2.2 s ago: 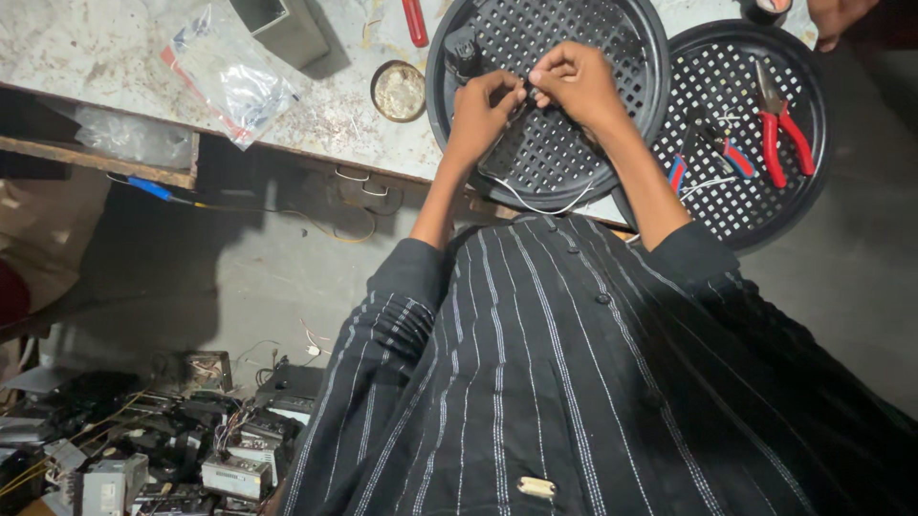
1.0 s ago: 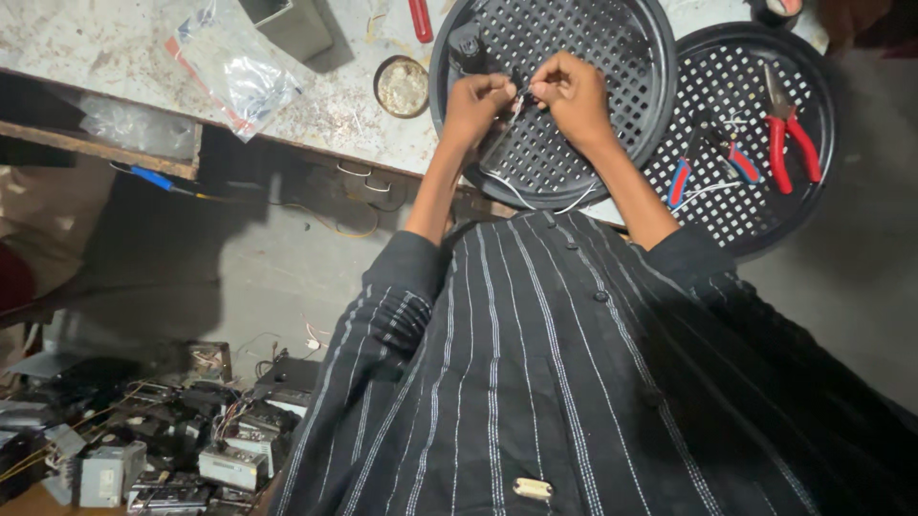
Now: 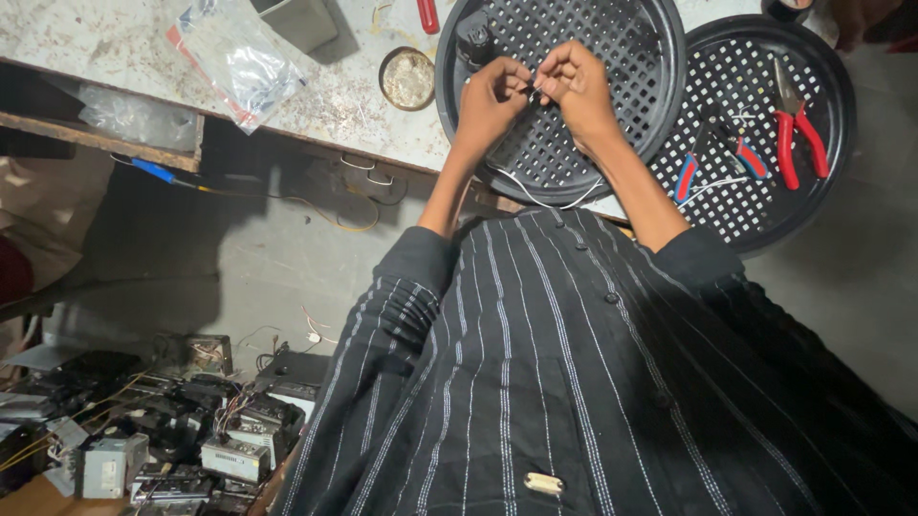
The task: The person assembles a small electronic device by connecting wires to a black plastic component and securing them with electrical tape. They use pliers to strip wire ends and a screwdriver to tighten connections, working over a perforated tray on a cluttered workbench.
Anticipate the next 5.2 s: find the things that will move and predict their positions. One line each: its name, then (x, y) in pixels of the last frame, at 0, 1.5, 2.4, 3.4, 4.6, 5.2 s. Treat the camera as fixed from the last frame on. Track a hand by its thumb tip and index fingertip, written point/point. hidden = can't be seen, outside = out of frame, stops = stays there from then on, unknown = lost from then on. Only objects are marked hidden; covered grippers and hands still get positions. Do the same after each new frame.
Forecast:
small blue circuit board with white wires: (532, 83) (529, 88) (528, 86) (534, 82) (541, 101) (543, 102)
left hand: (524, 93)/(527, 75) (523, 90)/(529, 88) (518, 64)/(520, 79) (522, 78)/(522, 83) (526, 110)/(525, 105) (531, 111)/(535, 111)
right hand: (537, 75)/(540, 61) (533, 77)/(540, 65) (537, 83)/(541, 68) (545, 69)/(548, 77) (701, 300)/(701, 314) (553, 93)/(549, 82)

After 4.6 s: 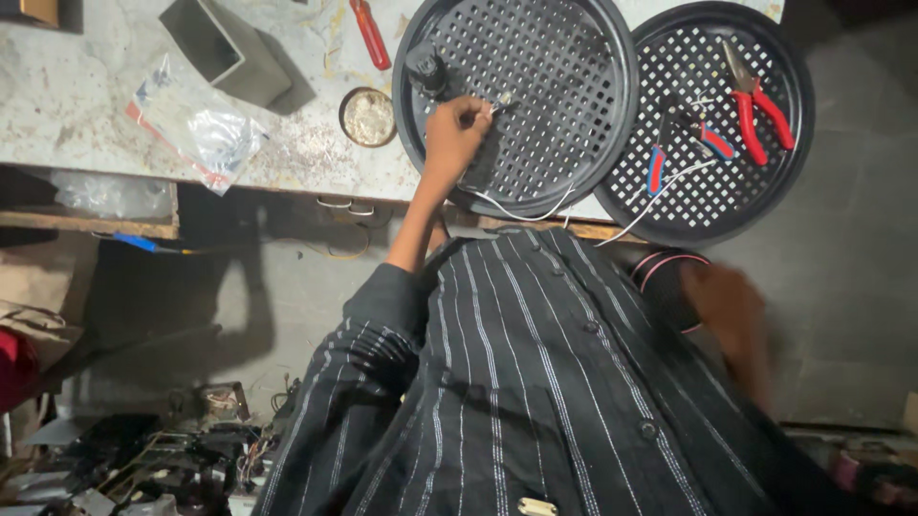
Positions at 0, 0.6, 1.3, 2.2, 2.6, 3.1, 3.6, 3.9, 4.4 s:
small blue circuit board with white wires: (501, 103) (501, 105) (510, 116) (507, 115) (507, 115) (511, 130) (509, 164) (507, 165) (511, 157)
left hand: (488, 114)/(486, 109) (492, 115)/(496, 114) (505, 129)/(503, 127) (493, 129)/(502, 125) (495, 128)/(497, 122) (498, 142)/(499, 141) (493, 179)/(495, 172) (492, 183)/(495, 173) (468, 175)/(472, 164)
right hand: (687, 272)/(690, 285) (508, 95)/(503, 85) (511, 94)/(507, 95) (508, 93)/(502, 92) (509, 90)/(501, 89) (514, 111)/(506, 107) (521, 148)/(512, 140) (519, 143)/(510, 136) (520, 139)/(513, 134)

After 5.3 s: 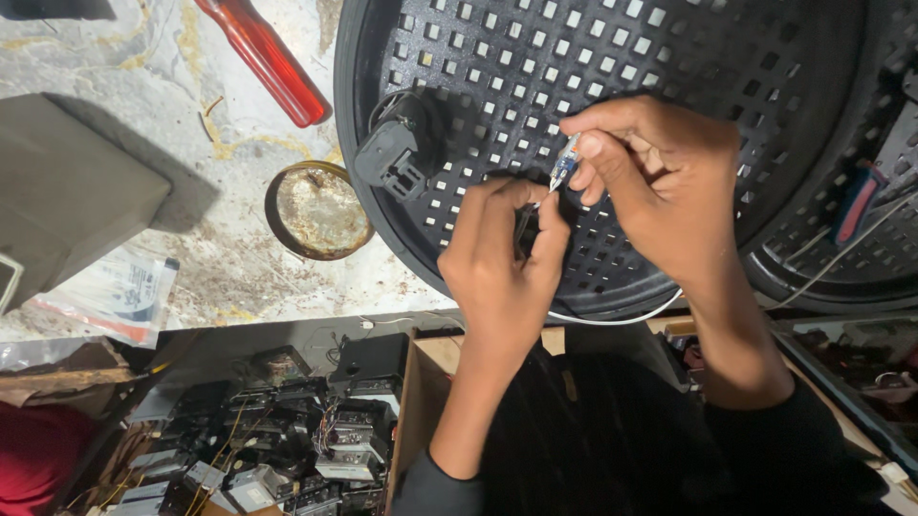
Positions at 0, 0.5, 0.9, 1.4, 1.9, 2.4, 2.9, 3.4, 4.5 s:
small blue circuit board with white wires: (565, 163) (561, 164) (558, 162) (552, 148) (544, 136) (558, 130) (556, 139) (559, 138) (552, 132)
left hand: (553, 197)/(535, 188) (549, 193)/(531, 197) (548, 198)/(540, 199) (540, 197)/(523, 196) (438, 246)/(438, 250) (495, 315)/(499, 303) (516, 340)/(517, 325) (520, 328)/(524, 322) (489, 270)/(501, 283)
right hand: (583, 134)/(571, 124) (580, 132)/(570, 122) (577, 132)/(570, 122) (606, 124)/(589, 100) (700, 277)/(707, 283) (621, 311)/(634, 310) (533, 339)/(537, 319) (541, 320)/(539, 310) (520, 287)/(520, 281)

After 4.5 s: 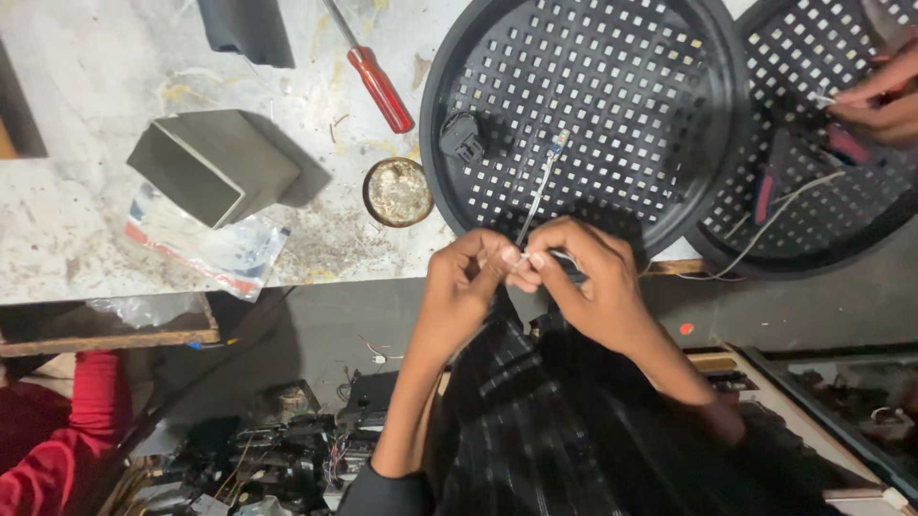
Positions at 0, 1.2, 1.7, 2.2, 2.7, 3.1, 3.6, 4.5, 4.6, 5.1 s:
black plastic battery pack: (463, 138) (463, 138) (481, 146) (490, 149) (496, 147) (502, 152) (504, 153) (515, 176) (517, 189) (480, 128)
left hand: (512, 247)/(521, 259) (479, 162)/(435, 98) (487, 168)/(462, 114) (492, 163)/(470, 108) (497, 164)/(474, 112) (501, 166)/(478, 112) (502, 166)/(479, 112) (503, 190)/(485, 136) (501, 204)/(489, 149) (484, 139)/(452, 94)
right hand: (536, 253)/(536, 248) (523, 159)/(526, 159) (523, 158)/(523, 156) (531, 156)/(530, 155) (531, 158)/(535, 157) (534, 164)/(541, 158) (536, 164)/(546, 158) (537, 198)/(545, 192) (536, 210)/(545, 203) (568, 200)/(570, 196)

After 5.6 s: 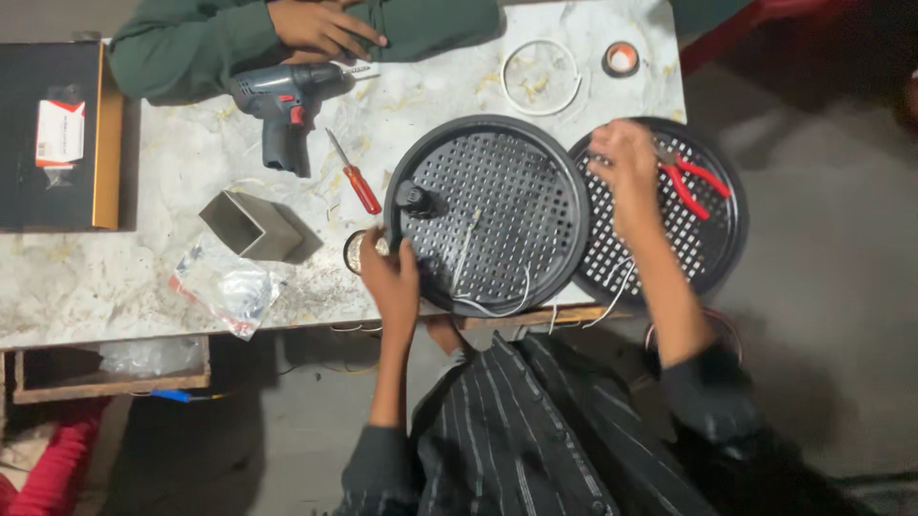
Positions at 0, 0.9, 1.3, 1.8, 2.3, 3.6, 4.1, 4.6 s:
roll of black electrical tape: (620, 59) (539, 132) (515, 168) (516, 171) (504, 204) hidden hidden hidden
left hand: (407, 243)/(378, 228) (553, 180)/(542, 157) (517, 209)/(507, 193) (468, 235)/(464, 222) (479, 229)/(489, 229) outside unknown
right hand: (619, 140)/(612, 131) (558, 161)/(555, 144) (531, 204)/(529, 178) (552, 185)/(540, 183) (536, 209)/(524, 207) unknown

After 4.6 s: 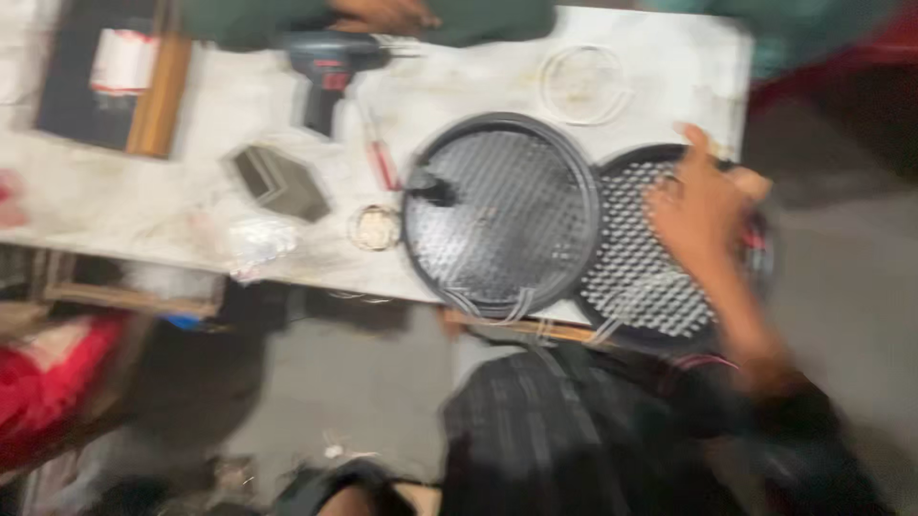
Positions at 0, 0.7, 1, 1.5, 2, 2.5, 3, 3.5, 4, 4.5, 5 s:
short strip of black tape: hidden (459, 234) (503, 241) (487, 170) (491, 201) (492, 208) (493, 211) (496, 205) (500, 220) (507, 214) (492, 206)
left hand: outside/(524, 500) (456, 252)/(463, 247) (496, 261)/(501, 257) (487, 228)/(470, 220) (495, 229)/(490, 223) (500, 229)/(496, 223) (505, 227)/(498, 226) (496, 219)/(498, 224) (495, 218)/(485, 214) (500, 224)/(499, 215) (499, 216)/(500, 218)
right hand: (655, 174)/(678, 134) (561, 190)/(552, 193) (514, 218)/(505, 224) (507, 180)/(498, 160) (491, 209)/(487, 192) (497, 212)/(489, 196) (499, 220)/(488, 201) (502, 218)/(497, 178) (504, 225)/(502, 218) (505, 215)/(499, 203) (483, 203)/(472, 195)

